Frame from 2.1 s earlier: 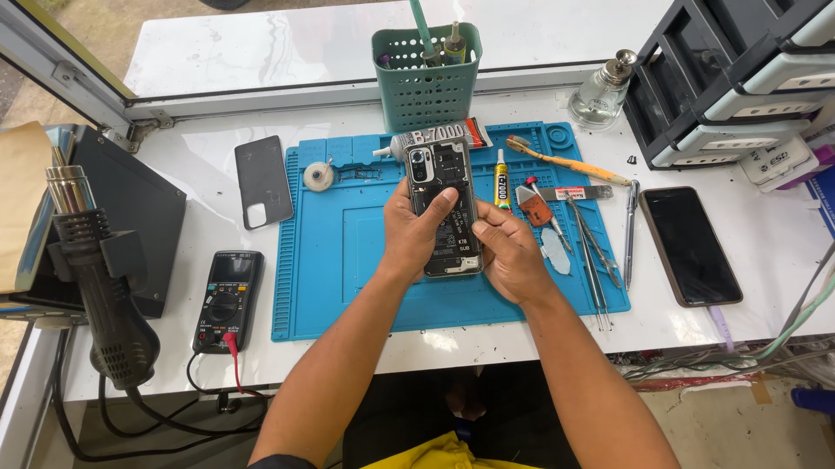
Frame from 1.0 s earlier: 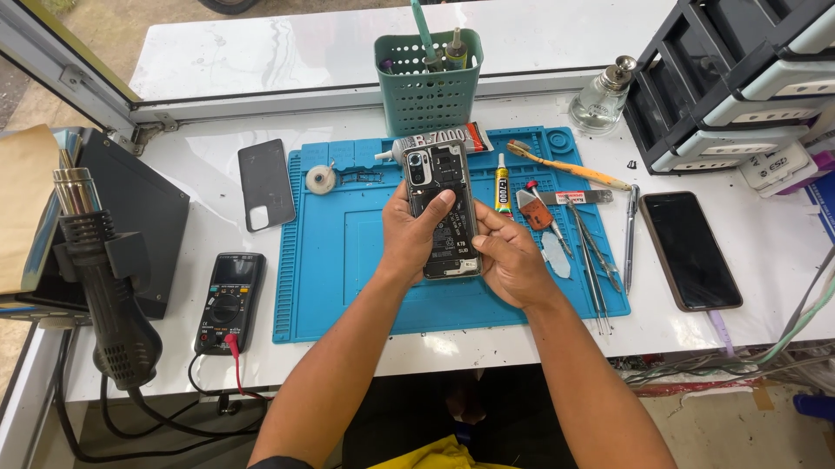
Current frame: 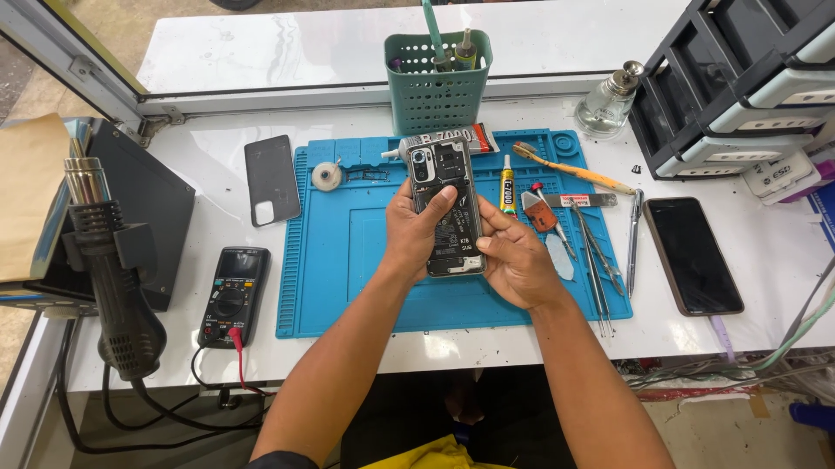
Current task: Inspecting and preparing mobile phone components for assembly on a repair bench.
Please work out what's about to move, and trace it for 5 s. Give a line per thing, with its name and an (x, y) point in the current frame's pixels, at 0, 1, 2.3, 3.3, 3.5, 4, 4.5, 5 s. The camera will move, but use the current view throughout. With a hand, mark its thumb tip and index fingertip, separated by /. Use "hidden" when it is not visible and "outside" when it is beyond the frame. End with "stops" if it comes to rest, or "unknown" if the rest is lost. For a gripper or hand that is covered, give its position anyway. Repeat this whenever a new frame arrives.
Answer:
left hand: (454, 183)/(445, 184) (440, 175)/(431, 178) (447, 178)/(439, 176) (447, 177)/(438, 177) (445, 178)/(437, 178) (445, 177)/(438, 178) (440, 174)/(434, 177) (440, 175)/(430, 174)
right hand: (477, 242)/(467, 194) (472, 231)/(460, 221) (478, 221)/(460, 212) (473, 226)/(456, 212) (473, 232)/(456, 211) (474, 226)/(458, 208) (473, 240)/(457, 205) (480, 223)/(462, 213)

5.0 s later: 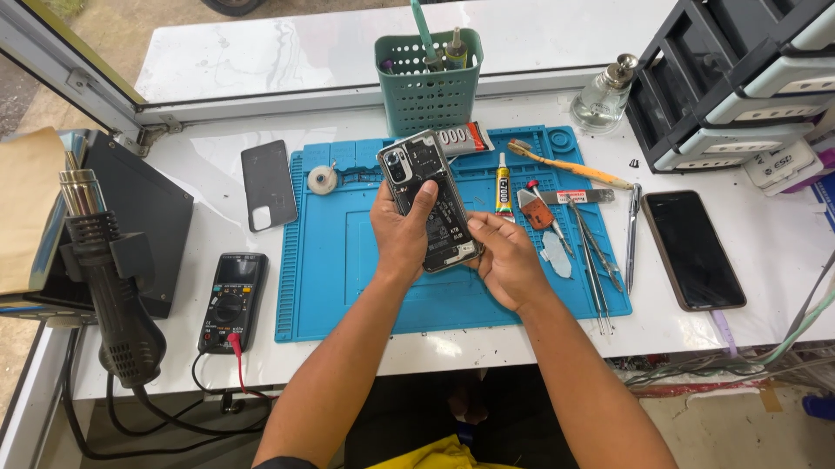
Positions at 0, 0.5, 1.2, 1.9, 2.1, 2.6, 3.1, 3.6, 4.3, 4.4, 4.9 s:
smartphone with exposed internals: (428, 202) (425, 204) (427, 205) (425, 203) (422, 202) (421, 201) (419, 200) (414, 196) (409, 197) (408, 196) (418, 202)
left hand: (431, 178)/(422, 178) (426, 176)/(419, 179) (429, 176)/(420, 178) (428, 175)/(419, 178) (427, 174)/(418, 177) (424, 172)/(417, 176) (422, 172)/(413, 176) (412, 168)/(405, 172) (409, 169)/(401, 173) (410, 169)/(401, 174) (421, 178)/(412, 180)
right hand: (474, 225)/(457, 215) (467, 234)/(452, 218) (467, 230)/(452, 223) (472, 227)/(453, 216) (466, 234)/(449, 217) (471, 241)/(450, 215) (467, 236)/(451, 218) (470, 243)/(454, 213) (543, 214)/(521, 235) (567, 244)/(555, 267) unknown

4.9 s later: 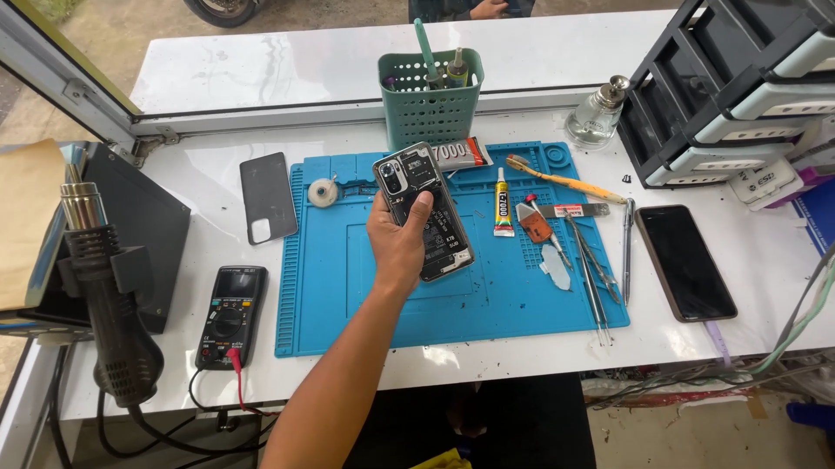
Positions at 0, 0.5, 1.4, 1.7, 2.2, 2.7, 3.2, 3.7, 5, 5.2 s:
smartphone with exposed internals: (424, 211) (439, 211) (463, 250) (458, 268) (430, 192) (417, 187) (412, 191) (408, 195) stops
left hand: (428, 187)/(418, 189) (442, 189)/(436, 186) (480, 239)/(478, 227) (462, 225)/(476, 238) (449, 201)/(457, 186) (437, 198)/(443, 179) (429, 196)/(431, 178) (434, 193)/(432, 183) stops

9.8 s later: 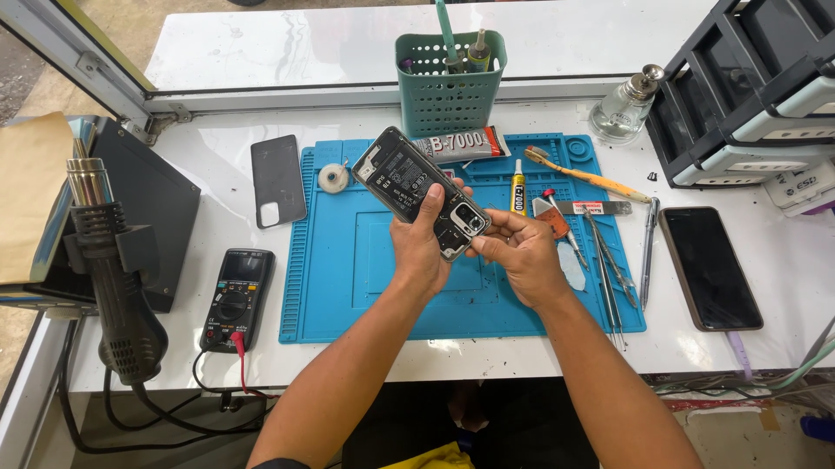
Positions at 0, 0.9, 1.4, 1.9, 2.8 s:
right hand: (474, 239)/(473, 213) (479, 241)/(477, 218) (484, 234)/(474, 220) (487, 234)/(477, 219) (485, 224)/(473, 209)

